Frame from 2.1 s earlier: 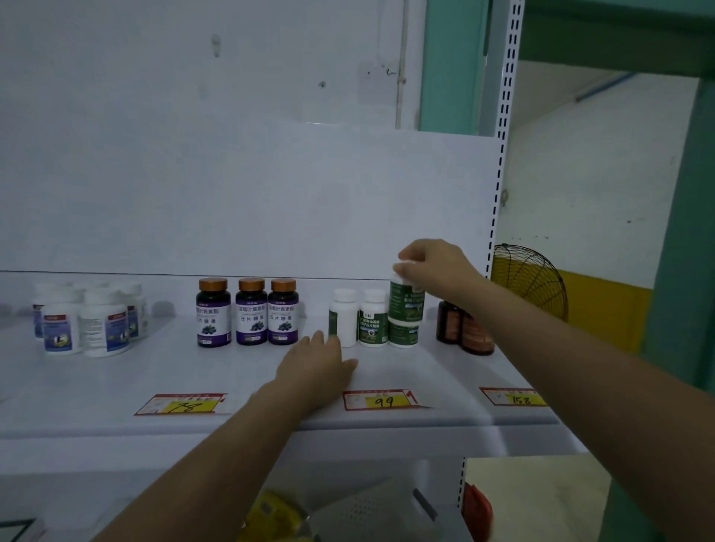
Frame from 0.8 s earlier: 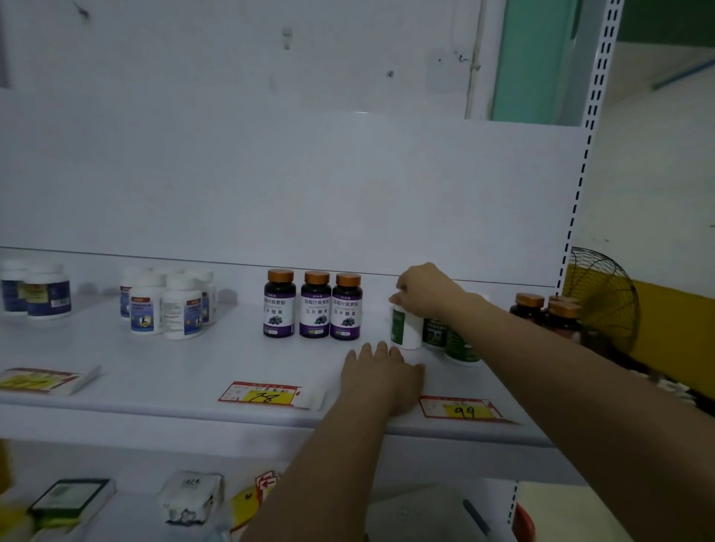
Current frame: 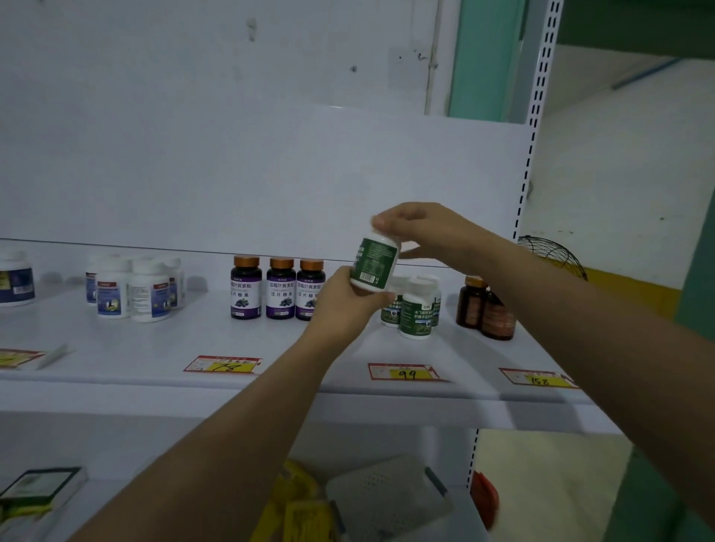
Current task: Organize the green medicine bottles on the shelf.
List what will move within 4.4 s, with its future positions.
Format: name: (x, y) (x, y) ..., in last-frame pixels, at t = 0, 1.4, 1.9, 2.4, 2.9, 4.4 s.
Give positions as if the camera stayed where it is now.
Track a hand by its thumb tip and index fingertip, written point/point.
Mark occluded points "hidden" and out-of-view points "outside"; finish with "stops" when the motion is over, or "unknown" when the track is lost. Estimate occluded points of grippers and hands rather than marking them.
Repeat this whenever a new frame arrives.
white medicine bottle with green label: (375, 258) (398, 266) (389, 267) (400, 264) (390, 238) (409, 244)
left hand: (396, 289)/(378, 273) (414, 297)/(391, 283) (411, 292)/(378, 281) (416, 295)/(390, 282) (407, 276)/(383, 243) (432, 270)/(392, 262)
right hand: (372, 223)/(372, 227) (379, 229)/(388, 238) (377, 235)/(383, 234) (390, 238)/(387, 224) (386, 230)/(387, 202) (387, 210)/(400, 223)

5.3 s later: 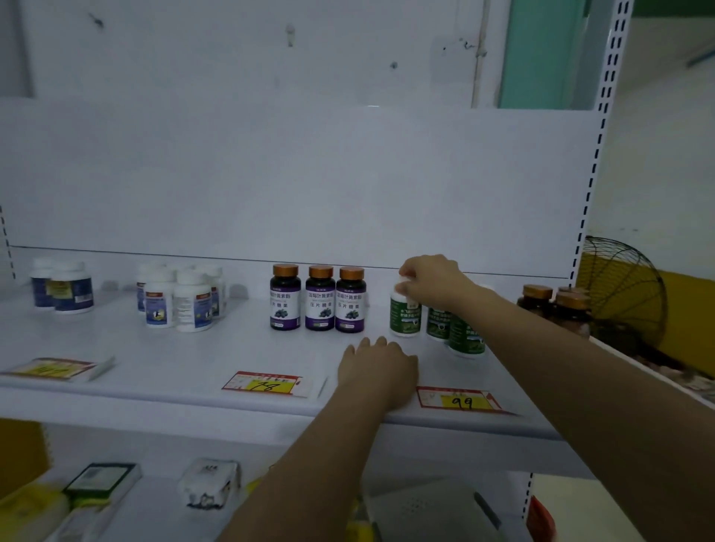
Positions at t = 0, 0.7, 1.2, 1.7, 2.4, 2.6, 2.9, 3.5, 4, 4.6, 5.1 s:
white medicine bottle with green label: (406, 308) (421, 318) stops
white medicine bottle with green label: (438, 318) (440, 315) (445, 256) (455, 284) (464, 283) (462, 276) (454, 273) (476, 272) (462, 279) (485, 236) (493, 248)
left hand: (408, 352)/(389, 346) (409, 353)/(389, 346) (441, 322)/(414, 300) (461, 307)/(435, 295) (471, 302)/(440, 281) (477, 297)/(428, 280) (467, 302)/(436, 281) (491, 295)/(454, 278) (471, 304)/(436, 286) (438, 249)/(422, 193) (468, 237)/(453, 255)
right hand: (396, 281)/(400, 270) (432, 284)/(442, 281) (437, 220)/(437, 210) (426, 236)/(438, 238) (436, 233)/(426, 215) (424, 224)/(430, 211) (429, 223)/(424, 212) (422, 227)/(426, 204) (437, 231)/(431, 244) (429, 253)/(453, 188) (444, 198)/(449, 219)

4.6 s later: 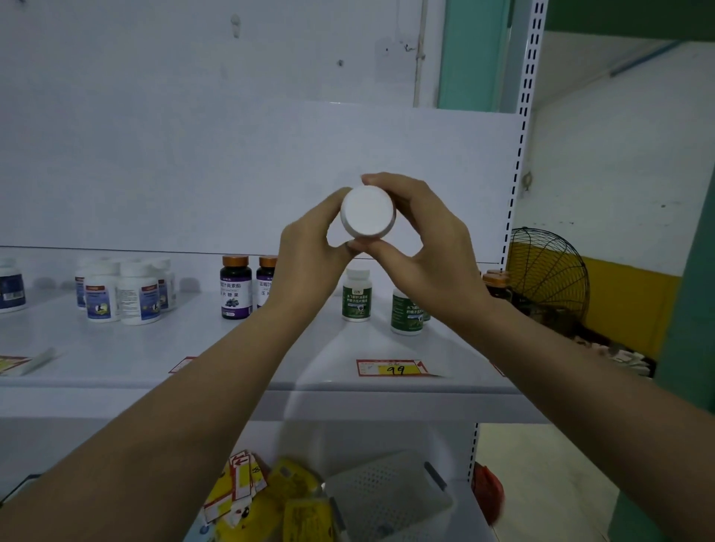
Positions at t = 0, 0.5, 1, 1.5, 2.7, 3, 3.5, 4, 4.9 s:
white medicine bottle with green label: (368, 212) (385, 225) (379, 245) (376, 249) (385, 308) stops
white medicine bottle with green label: (426, 313) (426, 313) (426, 313) (426, 313) (422, 297) (416, 246) (374, 263) (373, 269) (375, 253)
left hand: (369, 234)/(354, 184) (391, 222)/(384, 240) (391, 270)/(381, 263) (365, 310)/(340, 309) (352, 329)/(342, 323) (369, 308)/(354, 311) (390, 296)/(382, 283) (392, 297)/(366, 275) (393, 280)/(370, 264)
right hand: (357, 237)/(375, 179) (374, 189)/(380, 208) (372, 222)/(381, 229) (373, 228)/(379, 211) (404, 273)/(416, 277) (409, 208)/(417, 214) (357, 216)/(363, 231) (361, 223)/(370, 208) (365, 217)/(372, 223)

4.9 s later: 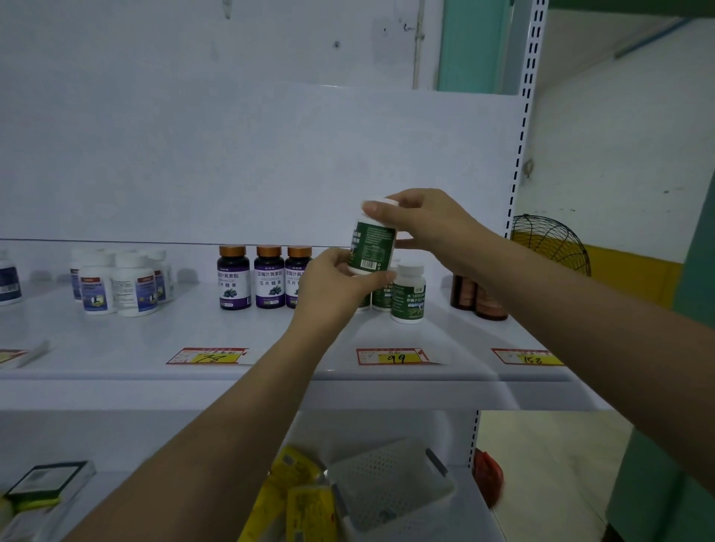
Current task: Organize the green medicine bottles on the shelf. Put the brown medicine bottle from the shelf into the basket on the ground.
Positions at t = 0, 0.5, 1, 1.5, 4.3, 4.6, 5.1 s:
white medicine bottle with green label: (373, 238) (376, 236) (388, 248) (375, 233) (424, 286) (432, 276) (432, 276)
left hand: (392, 267)/(369, 251) (394, 275)/(378, 254) (398, 277)/(377, 263) (389, 271)/(369, 239) (357, 298)/(342, 320) (400, 271)/(378, 290) (492, 295)/(468, 295)
right hand: (363, 203)/(371, 209) (360, 201)/(361, 206) (366, 211)/(375, 218) (366, 221)/(365, 204) (418, 251)/(427, 258) (468, 231)/(475, 239) (502, 248)/(498, 240)

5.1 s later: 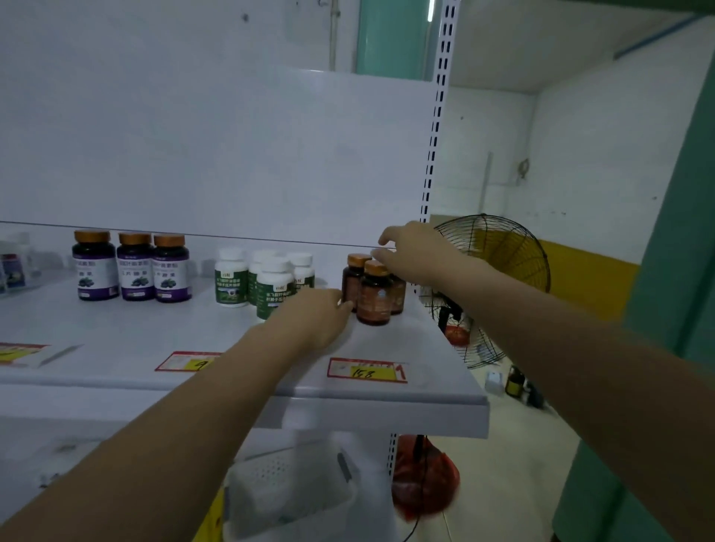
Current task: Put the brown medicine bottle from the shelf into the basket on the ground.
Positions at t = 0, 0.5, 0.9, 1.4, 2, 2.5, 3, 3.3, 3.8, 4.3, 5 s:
brown medicine bottle with orange cap: (374, 293) (373, 296) (355, 264) (350, 251) (360, 243) (362, 239) (122, 223) outside hidden outside outside
left hand: (351, 298)/(340, 296) (340, 329)/(337, 313) (379, 298)/(368, 287) (373, 285)/(357, 275) (385, 278)/(370, 260) (384, 275)/(371, 259) (183, 270)/(159, 253) outside unknown
right hand: (372, 246)/(380, 237) (365, 265)/(368, 259) (342, 230)/(353, 221) (340, 219)/(338, 203) (366, 213)/(354, 206) (366, 209)/(353, 202) (66, 185)/(87, 172) outside unknown

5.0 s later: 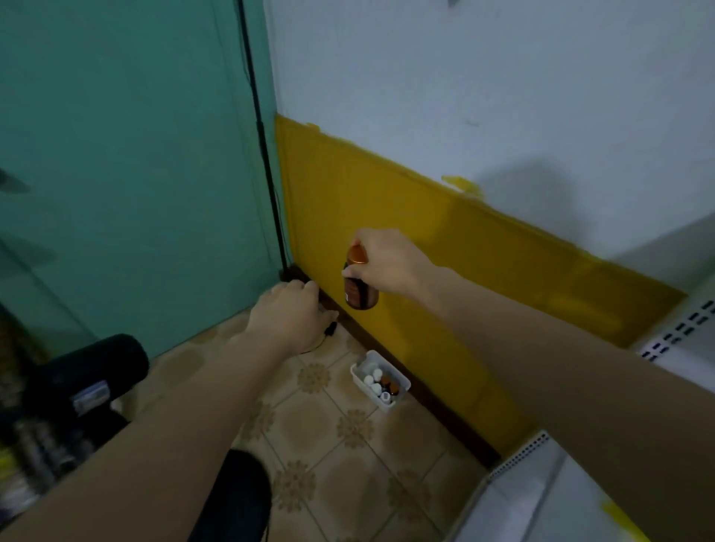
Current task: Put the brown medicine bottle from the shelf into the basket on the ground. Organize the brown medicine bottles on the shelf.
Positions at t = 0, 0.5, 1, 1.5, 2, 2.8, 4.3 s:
brown medicine bottle with orange cap: (360, 278) (374, 254) (377, 321) (360, 369) (358, 366) (358, 366) hidden
left hand: (337, 305)/(315, 296) (356, 272)/(346, 266) (359, 332)/(354, 325) (352, 372)/(348, 364) (350, 363)/(345, 356) (369, 216)/(365, 195) unknown
right hand: (340, 267)/(353, 249) (371, 253)/(376, 243) (378, 320)/(380, 314) (360, 369)/(362, 363) (361, 356)/(363, 353) (380, 182)/(392, 159) unknown

